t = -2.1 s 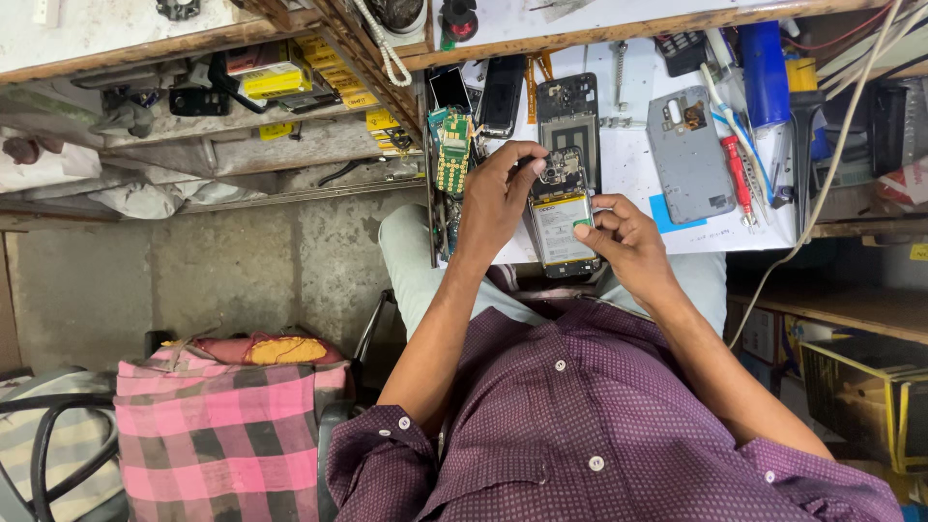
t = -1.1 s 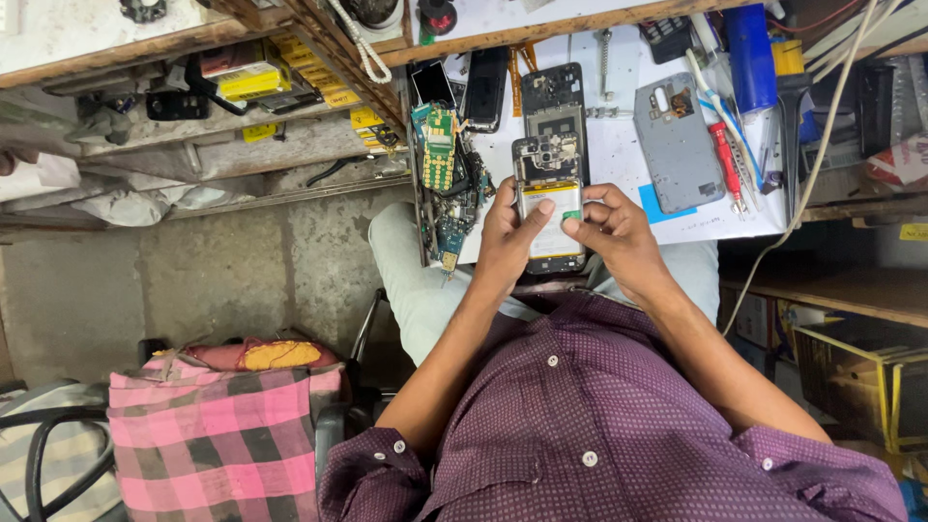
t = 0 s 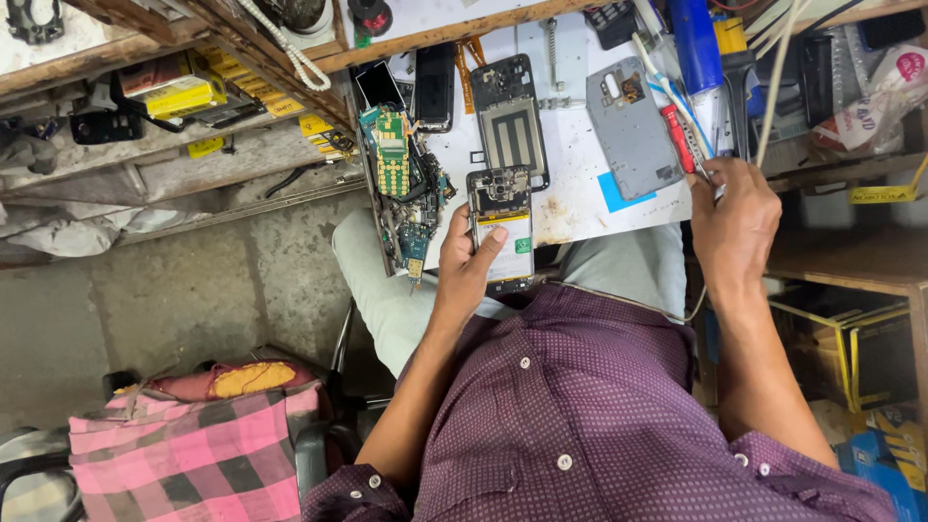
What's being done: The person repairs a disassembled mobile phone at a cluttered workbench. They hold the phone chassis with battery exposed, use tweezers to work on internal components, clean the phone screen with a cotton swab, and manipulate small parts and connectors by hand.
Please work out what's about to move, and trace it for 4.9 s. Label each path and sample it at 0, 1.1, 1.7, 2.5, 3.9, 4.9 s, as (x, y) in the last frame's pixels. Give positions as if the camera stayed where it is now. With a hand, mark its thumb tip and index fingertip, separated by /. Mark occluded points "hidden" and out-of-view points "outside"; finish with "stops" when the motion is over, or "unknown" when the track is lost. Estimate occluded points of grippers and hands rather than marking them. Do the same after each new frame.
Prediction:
metal tweezers: (702, 157) (699, 157) (613, 164) (599, 164) (603, 176) (590, 205)
left hand: (502, 231)/(492, 201) (510, 229)/(502, 201) (517, 237)/(511, 207) (519, 238)/(513, 207) (517, 232)/(509, 203) (513, 228)/(489, 181)
right hand: (697, 179)/(711, 170) (679, 216)/(691, 156) (568, 179)/(571, 163) (561, 181)/(559, 169) (565, 182)/(574, 168) (554, 197)/(555, 180)

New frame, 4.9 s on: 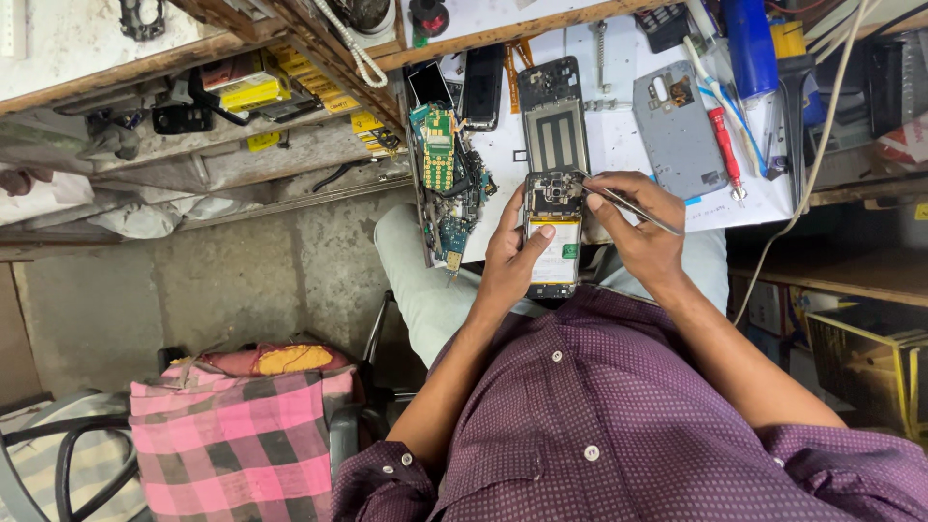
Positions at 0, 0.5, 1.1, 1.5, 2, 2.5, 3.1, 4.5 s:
metal tweezers: (631, 207) (630, 206) (625, 207) (598, 230) (597, 231) (589, 240) (581, 245) (597, 238)
right hand: (594, 199)/(596, 182) (592, 199)/(595, 183) (589, 203)/(591, 183) (571, 217)/(569, 197) (569, 217)/(566, 195) (566, 224)/(558, 204) (564, 226)/(555, 207) (569, 219)/(565, 202)

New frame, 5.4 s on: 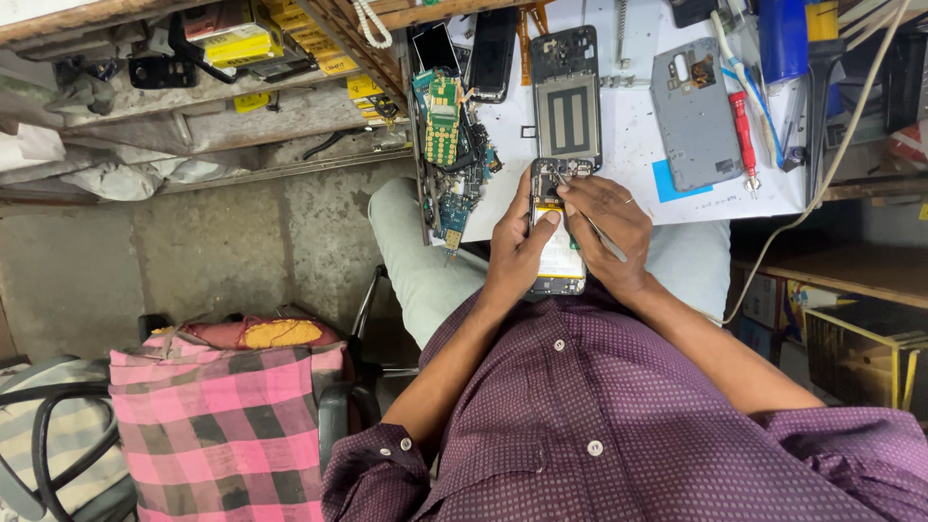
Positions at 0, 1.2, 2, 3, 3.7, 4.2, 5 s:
open phone chassis with battery: (558, 228) (559, 228) (561, 225) (566, 231) (587, 224) (604, 249) (597, 252)
metal tweezers: (593, 226) (592, 229) (606, 163) (575, 165) (626, 160) (630, 177) (613, 183)
left hand: (554, 215)/(534, 165) (555, 216)/(536, 164) (556, 214)/(530, 162) (563, 219)/(539, 166) (585, 218)/(551, 157) (577, 210)/(584, 189) (568, 210)/(572, 193)
right hand: (569, 204)/(565, 187) (568, 204)/(566, 186) (602, 165)/(594, 151) (576, 173)/(574, 158) (588, 174)/(582, 153) (594, 202)/(588, 187) (583, 212)/(577, 191)

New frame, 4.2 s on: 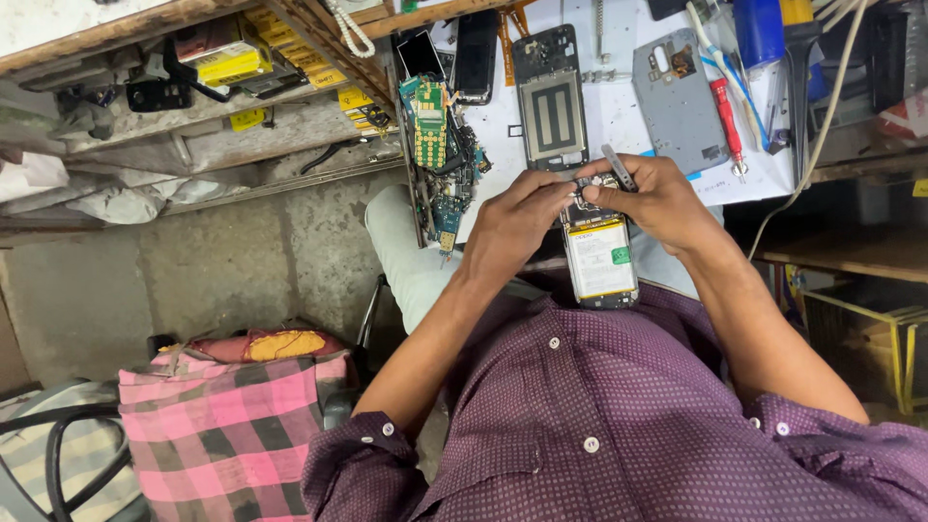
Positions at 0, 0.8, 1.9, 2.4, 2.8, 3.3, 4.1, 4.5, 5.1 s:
metal tweezers: (619, 170) (604, 177) (594, 176) (597, 176) (593, 176) (589, 180) (593, 178) (607, 174) (641, 156)
small black phone component: hidden hidden hidden hidden hidden hidden (558, 168) (513, 158) (516, 196)
left hand: (568, 205)/(574, 184) (560, 205)/(562, 188) (555, 185)/(554, 181) (552, 202)/(564, 181) (551, 190)/(565, 180) (549, 190)/(565, 179) (549, 171)/(550, 166) (506, 161)/(508, 157) (507, 216)/(511, 205)
right hand: (585, 196)/(578, 182) (576, 207)/(568, 186) (567, 206)/(562, 188) (567, 205)/(563, 187) (566, 209)/(561, 191) (562, 205)/(554, 192) (564, 202)/(562, 192) (577, 197)/(574, 187) (608, 178)/(604, 168)

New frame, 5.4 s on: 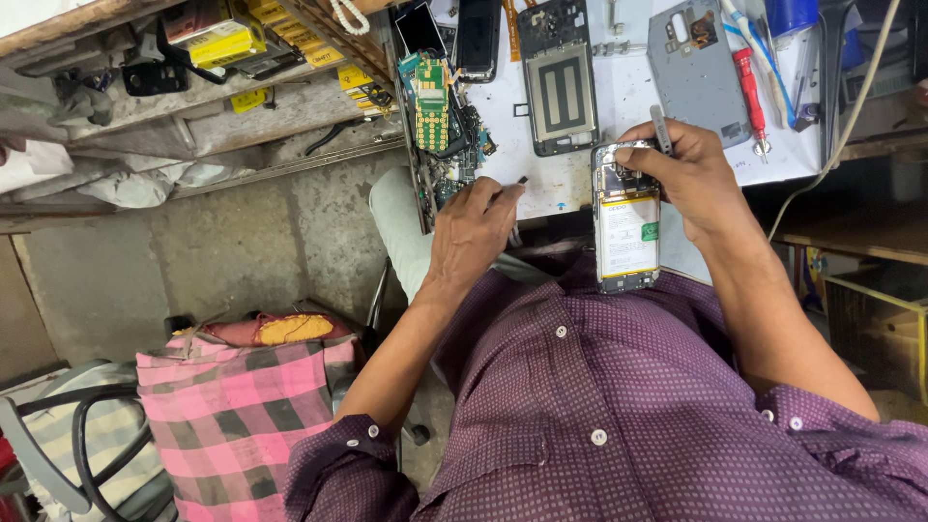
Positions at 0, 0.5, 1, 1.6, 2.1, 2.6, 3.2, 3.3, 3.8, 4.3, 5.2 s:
open phone chassis with battery: (626, 219) (631, 218) (627, 218) (586, 205) (583, 212) (579, 228) stops
metal tweezers: (661, 132) (670, 129) (665, 131) (641, 138) (644, 141) (657, 164) (650, 180) (650, 179) (648, 185) (654, 177) (665, 152)
left hand: (514, 201)/(517, 187) (519, 193)/(521, 181) (511, 169)/(510, 155) (584, 192)/(570, 153) (581, 200)/(567, 154) (583, 213)/(573, 151) stops
right hand: (625, 155)/(621, 145) (633, 153)/(629, 144) (627, 155)/(625, 144) (606, 160)/(598, 137) (605, 160)/(599, 140) (617, 169)/(616, 155) (622, 180)/(613, 168) (621, 180)/(613, 171) (633, 184)/(614, 172) (622, 179)/(617, 162) (623, 173)/(616, 168)

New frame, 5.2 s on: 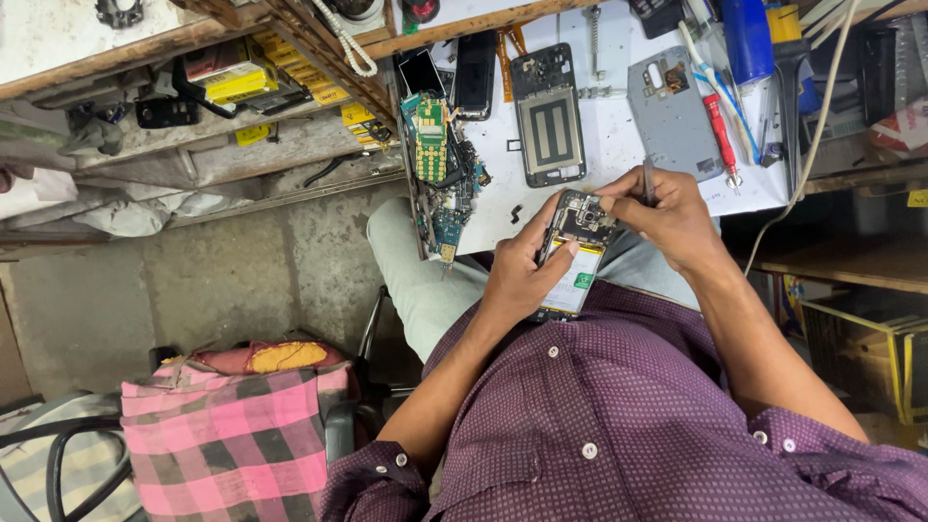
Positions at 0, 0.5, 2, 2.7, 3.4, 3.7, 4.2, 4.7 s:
left hand: (573, 246)/(561, 189) (575, 247)/(563, 188) (576, 231)/(565, 189) (564, 211)/(566, 188) (571, 206)/(573, 193) stops

